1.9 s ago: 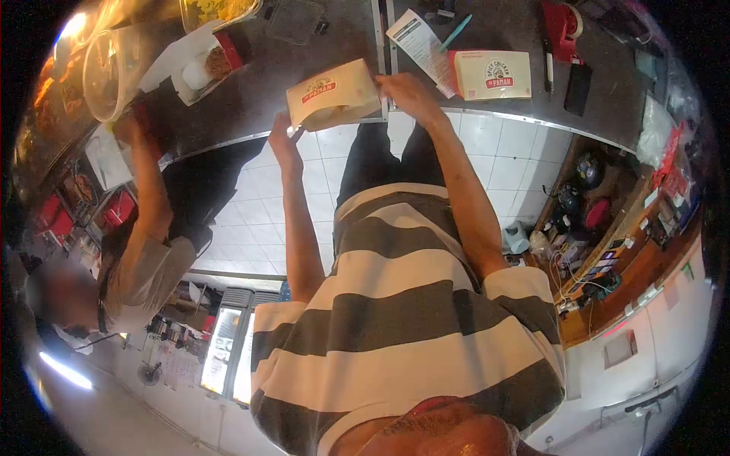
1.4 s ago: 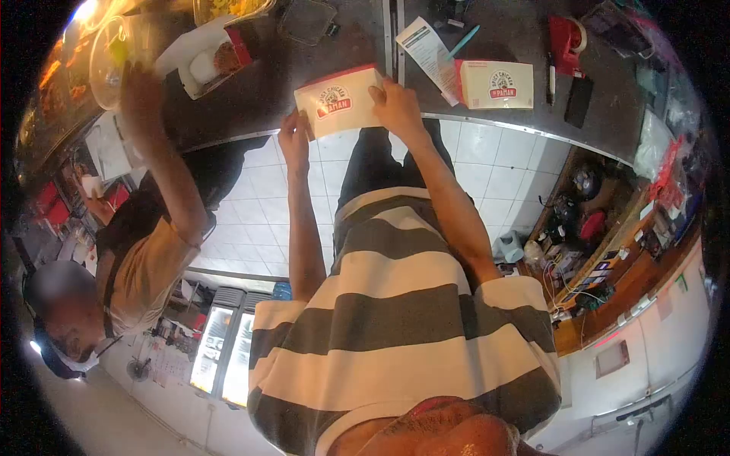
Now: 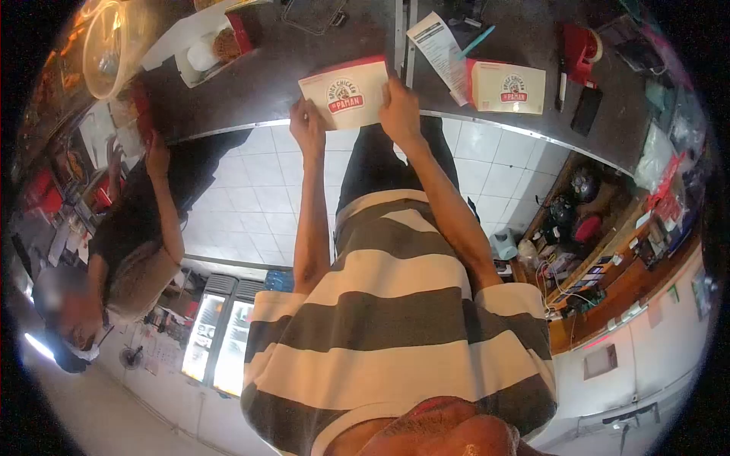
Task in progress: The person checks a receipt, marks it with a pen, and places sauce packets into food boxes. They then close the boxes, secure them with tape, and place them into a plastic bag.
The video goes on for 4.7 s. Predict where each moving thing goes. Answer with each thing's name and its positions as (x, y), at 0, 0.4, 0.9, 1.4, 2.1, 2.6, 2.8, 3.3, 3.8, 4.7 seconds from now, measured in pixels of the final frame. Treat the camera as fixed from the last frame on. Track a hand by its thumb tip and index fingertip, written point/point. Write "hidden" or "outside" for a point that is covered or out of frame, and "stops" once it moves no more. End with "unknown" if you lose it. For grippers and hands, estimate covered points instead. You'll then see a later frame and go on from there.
cream and red food box: (346, 95) (347, 95) (349, 91) (347, 91) (347, 92) (350, 90) (350, 90) (358, 80) (354, 83) (340, 60)
left hand: (310, 101)/(310, 96) (312, 102)/(314, 97) (310, 104)/(317, 101) (310, 101)/(319, 102) (310, 103)/(320, 103) (309, 105)/(318, 103) (309, 107)/(318, 108) (337, 91)/(321, 69) (348, 115)/(331, 68) (343, 99)/(341, 76)
right hand: (384, 90)/(386, 78) (380, 84)/(388, 71) (381, 79)/(401, 72) (383, 74)/(390, 76) (382, 75)/(389, 78) (388, 82)/(392, 74) (390, 83)/(400, 69) (381, 84)/(395, 51) (397, 100)/(362, 76) (404, 68)/(395, 51)

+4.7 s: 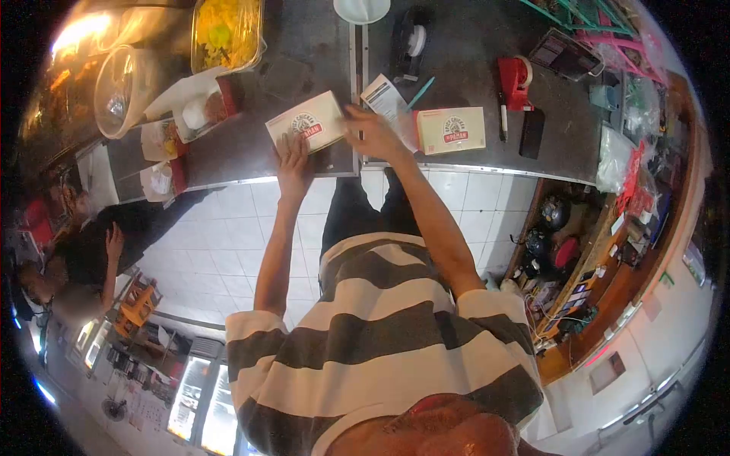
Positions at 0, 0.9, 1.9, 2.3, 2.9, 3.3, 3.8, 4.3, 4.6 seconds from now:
cream and red food box: (306, 123) (308, 115) (313, 110) (461, 136) (470, 136) stops
cream and red food box: (203, 109) (203, 109) (203, 109) (203, 109) (202, 111) (270, 128) (274, 138) (284, 141) (285, 141)
left hand: (309, 157)/(306, 137) (309, 145)/(309, 133) (305, 149)/(284, 106) (435, 166)/(444, 120) (227, 172)/(209, 170) (234, 151)/(235, 147) (230, 144)/(222, 133) (251, 152)/(248, 149) (242, 158)/(251, 152)
right hand: (356, 126)/(347, 112) (384, 106)/(389, 114) (356, 177)/(362, 174) (412, 202)/(416, 198) (221, 112)/(232, 100) (297, 133)/(300, 128) (316, 102)/(312, 85) (319, 139)/(317, 122) (321, 134)/(319, 123)

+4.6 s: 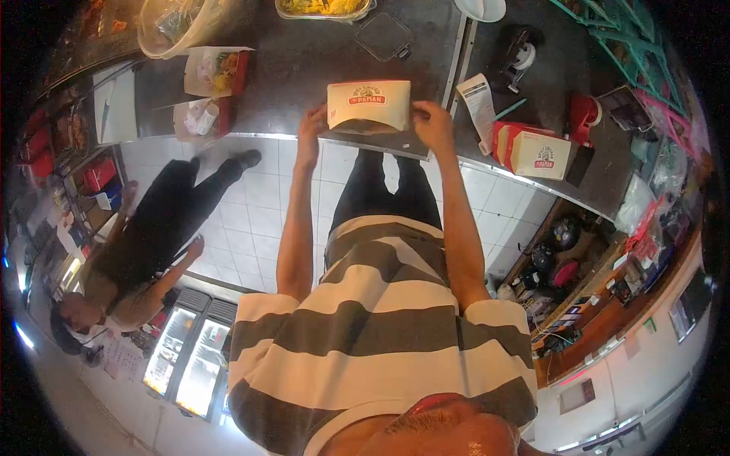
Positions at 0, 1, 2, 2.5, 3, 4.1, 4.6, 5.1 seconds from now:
cream and red food box: (368, 107) (367, 108) (369, 105) (373, 95) (373, 94) (375, 85) (481, 153) (562, 170)
left hand: (320, 114)/(329, 109) (339, 100)/(331, 85) (355, 134)/(358, 105) (367, 121)/(376, 106) (369, 122)/(378, 105) (370, 115)/(367, 81) (455, 178)/(474, 123) (542, 190)/(571, 151)
right hand: (415, 112)/(416, 101) (395, 99)/(414, 74) (391, 136)/(386, 114) (520, 88)/(530, 90) (506, 96)/(498, 102) (385, 117)/(395, 116) (474, 199)/(479, 196) (508, 205)/(509, 199)

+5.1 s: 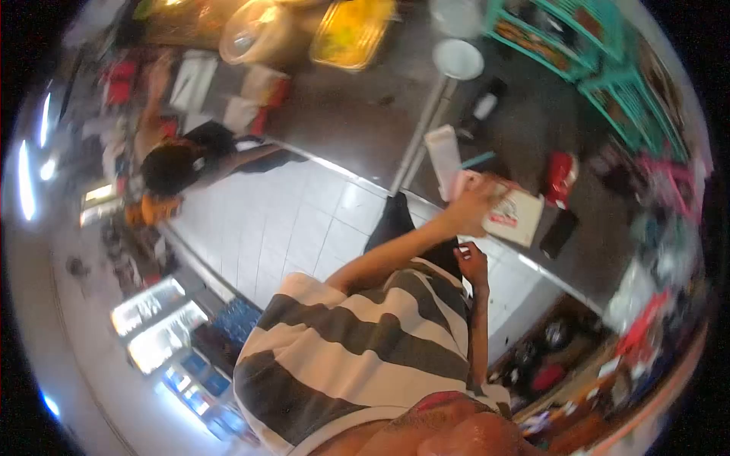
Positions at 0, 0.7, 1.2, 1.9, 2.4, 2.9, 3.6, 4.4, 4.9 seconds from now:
open food box with wrapped rice and chicken: (265, 85) (265, 85) (265, 85) (290, 90) (317, 90) stops
curled paper receipt: (247, 116) (247, 116) (255, 161) (280, 161) (336, 150) (358, 153) (350, 151) (344, 149) (341, 147)
teal pen: (478, 160) (478, 160) (478, 160) (478, 160) (478, 160) hidden hidden (350, 164) (342, 164)
left hand: (483, 231)/(512, 188) (251, 151)/(246, 145) (240, 145)/(239, 132) (264, 156)/(262, 142) (325, 152)/(320, 128) (352, 153)/(349, 141) (354, 170)/(342, 141) stops
right hand: (455, 250)/(461, 246) (248, 120)/(255, 113) (247, 139)/(249, 137) (311, 88)/(315, 87) (336, 167)/(344, 163) (454, 149)/(461, 152) (460, 155)/(471, 155) (358, 167)/(361, 162) (350, 169)/(352, 164)

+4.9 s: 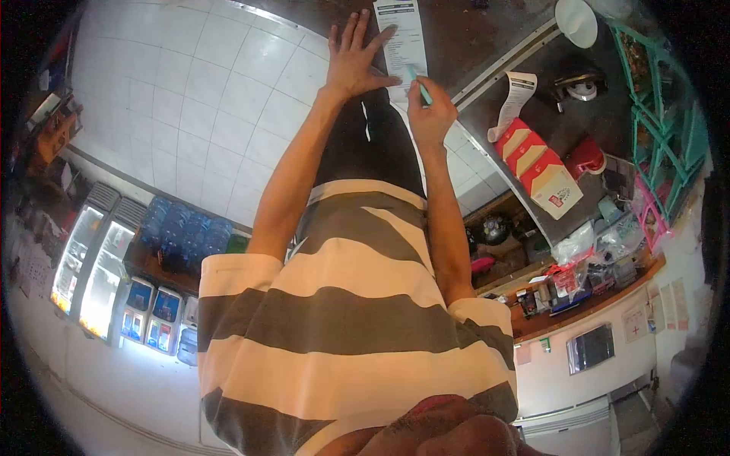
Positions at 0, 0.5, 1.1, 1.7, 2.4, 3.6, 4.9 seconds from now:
curled paper receipt: (403, 46) (402, 43) (410, 35) (405, 25) (396, 17) stops
teal pen: (420, 87) (412, 73) (431, 42) outside stops
left hand: (399, 82)/(398, 30) (399, 80)/(393, 26) (409, 73)/(397, 14) (431, 68)/(398, 25) unknown
right hand: (412, 86)/(417, 79) (410, 68)/(414, 62) (433, 50)/(436, 47) unknown

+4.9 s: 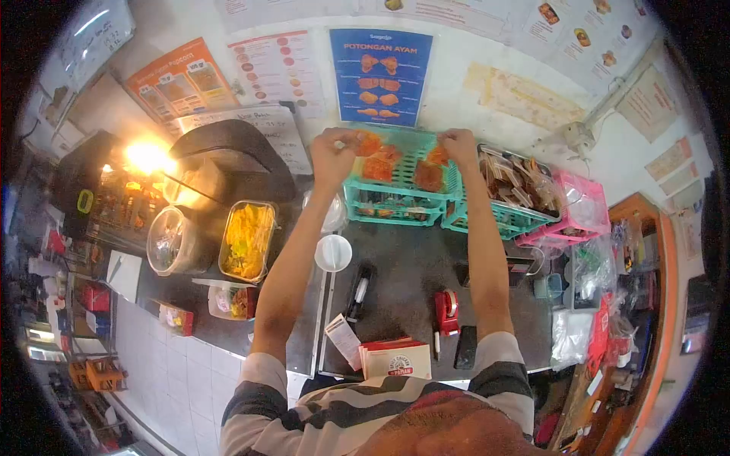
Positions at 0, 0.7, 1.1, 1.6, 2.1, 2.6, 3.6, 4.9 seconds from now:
curled paper receipt: (260, 335) (260, 335) (260, 335) (260, 335) (251, 335) (268, 343) (276, 332) (257, 330)
teal pen: (263, 315) (263, 315) (263, 315) (263, 315) (263, 315) (263, 315) (279, 332) (258, 334)
orange sauce packet: (438, 154) (207, 314) (235, 294) (235, 294) (235, 294) (235, 294) (235, 294) hidden
orange sauce packet: (367, 144) (206, 369) (174, 313) stops
left hand: (361, 138)/(359, 139) (191, 366)/(193, 364) (170, 314)/(166, 311) (244, 343)/(243, 341) (248, 340)/(251, 339) (253, 336)/(249, 335) (285, 345)/(267, 326) (213, 321)/(212, 315)
right hand: (442, 137)/(442, 136) (195, 304)/(197, 302) (232, 316)/(235, 311) (275, 332)/(282, 335) (254, 349)/(260, 338) (285, 349)/(295, 346) (291, 343)/(289, 334) (216, 318)/(218, 316)

